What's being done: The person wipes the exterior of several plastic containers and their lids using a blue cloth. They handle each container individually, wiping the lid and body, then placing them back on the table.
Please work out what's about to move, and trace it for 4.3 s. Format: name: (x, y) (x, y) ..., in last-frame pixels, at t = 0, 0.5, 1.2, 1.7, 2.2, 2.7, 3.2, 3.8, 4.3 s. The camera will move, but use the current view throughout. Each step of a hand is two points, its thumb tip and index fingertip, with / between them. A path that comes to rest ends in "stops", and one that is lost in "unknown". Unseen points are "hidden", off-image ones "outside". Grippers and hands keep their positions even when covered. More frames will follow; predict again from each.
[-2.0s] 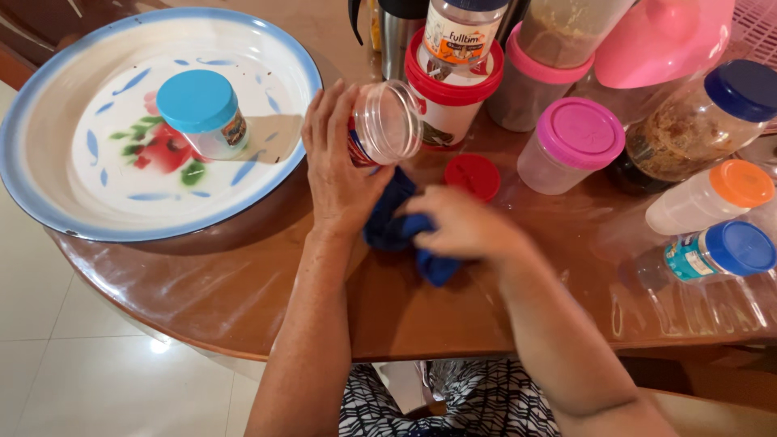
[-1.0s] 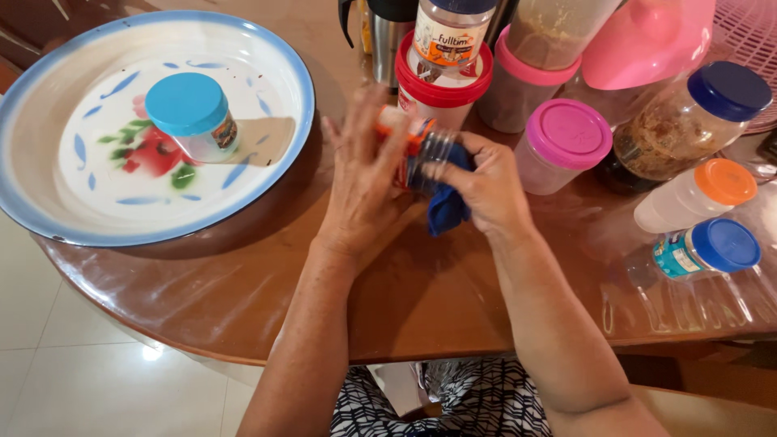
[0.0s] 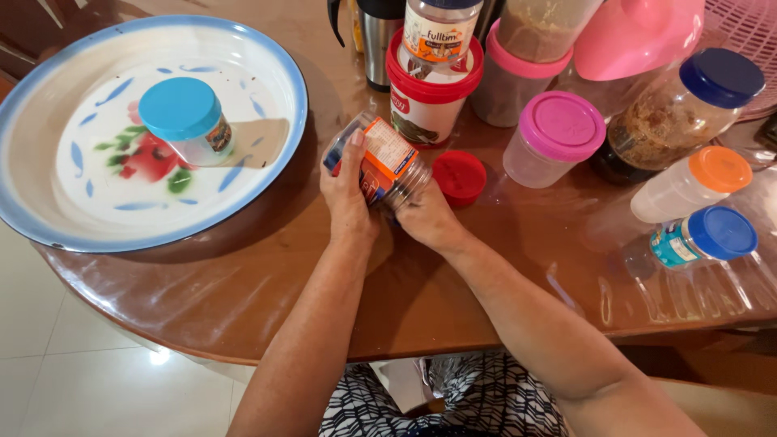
clear plastic jar with orange and red label: (376, 164) (355, 156) (369, 161) (381, 154) (366, 150) (367, 153) (388, 155) (390, 149) (377, 146)
blue cloth: (409, 205) (391, 214) (390, 229) (392, 218) (395, 207) (385, 186) (399, 220) (398, 216) (398, 213)
left hand: (356, 136)/(355, 132) (319, 132)/(328, 127) (336, 150)/(336, 118) (336, 128)/(342, 122) (344, 125)/(327, 114) (339, 124)/(343, 119) (376, 159)/(332, 95) (380, 140)/(341, 114) (368, 135)/(335, 103)
right hand: (379, 190)/(371, 157) (379, 197)/(369, 175) (395, 178)/(384, 158) (402, 193)/(375, 172) (406, 166)/(391, 154) (398, 201)/(365, 179) (424, 169)/(407, 143) (401, 192)/(375, 170) (419, 163)/(399, 146)

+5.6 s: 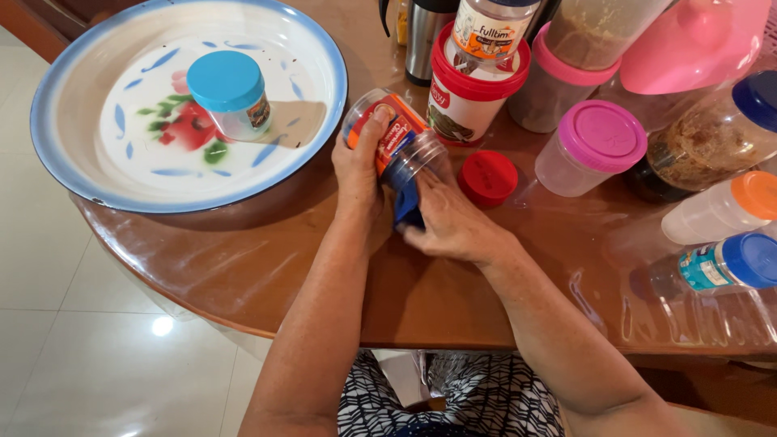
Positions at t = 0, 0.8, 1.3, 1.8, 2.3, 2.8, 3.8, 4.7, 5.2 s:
clear plastic jar with orange and red label: (396, 137) (407, 146) (400, 127) (414, 134) (393, 144) (406, 146) (398, 143) (392, 137) (376, 138)
blue cloth: (406, 198) (403, 193) (429, 169) (467, 148) (409, 185) (449, 143) (440, 153) (426, 162) (395, 193)
left hand: (379, 114)/(378, 109) (385, 113)/(398, 115) (397, 129)/(359, 95) (385, 152)/(367, 80) (358, 109)/(376, 113) (401, 165)/(381, 91) (390, 142)/(359, 76) (377, 156)/(355, 77) (353, 107)/(367, 103)
right hand: (406, 228)/(397, 162) (424, 210)/(409, 170) (436, 166)/(432, 156) (469, 142)/(459, 131) (415, 191)/(413, 164) (463, 148)/(450, 139) (451, 152)/(444, 140) (436, 159)/(429, 147) (399, 198)/(399, 166)

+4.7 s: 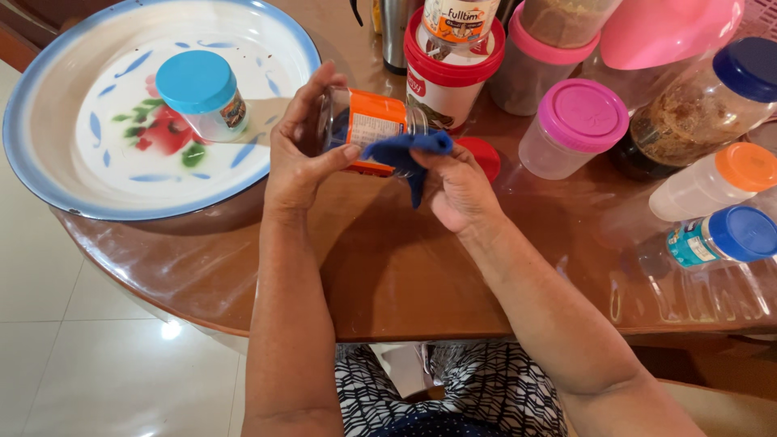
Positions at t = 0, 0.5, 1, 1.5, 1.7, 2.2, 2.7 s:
clear plastic jar with orange and red label: (370, 130) (357, 132) (378, 124) (367, 122) (379, 122) (373, 130) (420, 145)
blue cloth: (409, 154) (378, 187) (413, 153) (400, 163) (419, 150) (412, 157) (459, 134)
left hand: (356, 150)/(329, 69) (330, 101)/(346, 96) (371, 153)/(340, 76) (355, 111)/(340, 80) (384, 150)/(346, 80) (344, 108)/(355, 102) (426, 188)/(408, 117)
right hand: (419, 150)/(412, 138) (383, 192)/(380, 159) (424, 149)/(421, 137) (403, 167)/(405, 144) (431, 144)/(426, 138) (416, 158)/(417, 136) (468, 122)/(459, 114)

